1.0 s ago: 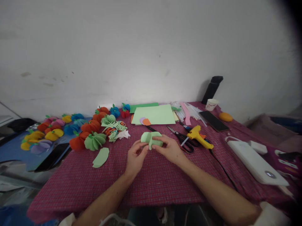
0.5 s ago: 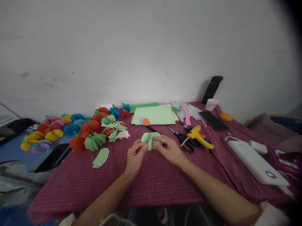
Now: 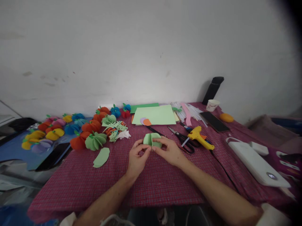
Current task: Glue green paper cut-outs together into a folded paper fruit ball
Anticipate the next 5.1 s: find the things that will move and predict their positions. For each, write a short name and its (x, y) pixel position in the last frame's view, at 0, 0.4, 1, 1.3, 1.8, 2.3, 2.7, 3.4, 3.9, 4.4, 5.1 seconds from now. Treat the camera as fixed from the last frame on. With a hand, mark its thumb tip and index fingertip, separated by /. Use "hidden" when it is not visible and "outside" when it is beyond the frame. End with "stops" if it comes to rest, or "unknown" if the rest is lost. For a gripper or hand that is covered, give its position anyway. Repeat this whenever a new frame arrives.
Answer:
left hand: (149, 148)/(151, 147) (153, 151)/(151, 146) (148, 148)/(150, 147) (152, 153)/(154, 144) (145, 147)/(141, 135) (152, 150)/(144, 137) (152, 151)/(145, 139) (149, 150)/(145, 141) (146, 147)/(147, 151) (150, 151)/(154, 143) (144, 148)/(148, 145)
right hand: (153, 148)/(151, 140) (154, 146)/(151, 141) (156, 144)/(151, 141) (154, 144)/(152, 143) (158, 140)/(161, 149) (156, 143)/(157, 151) (155, 144)/(157, 153) (155, 144)/(157, 153) (156, 144)/(156, 151) (155, 144)/(153, 147) (157, 142)/(158, 150)

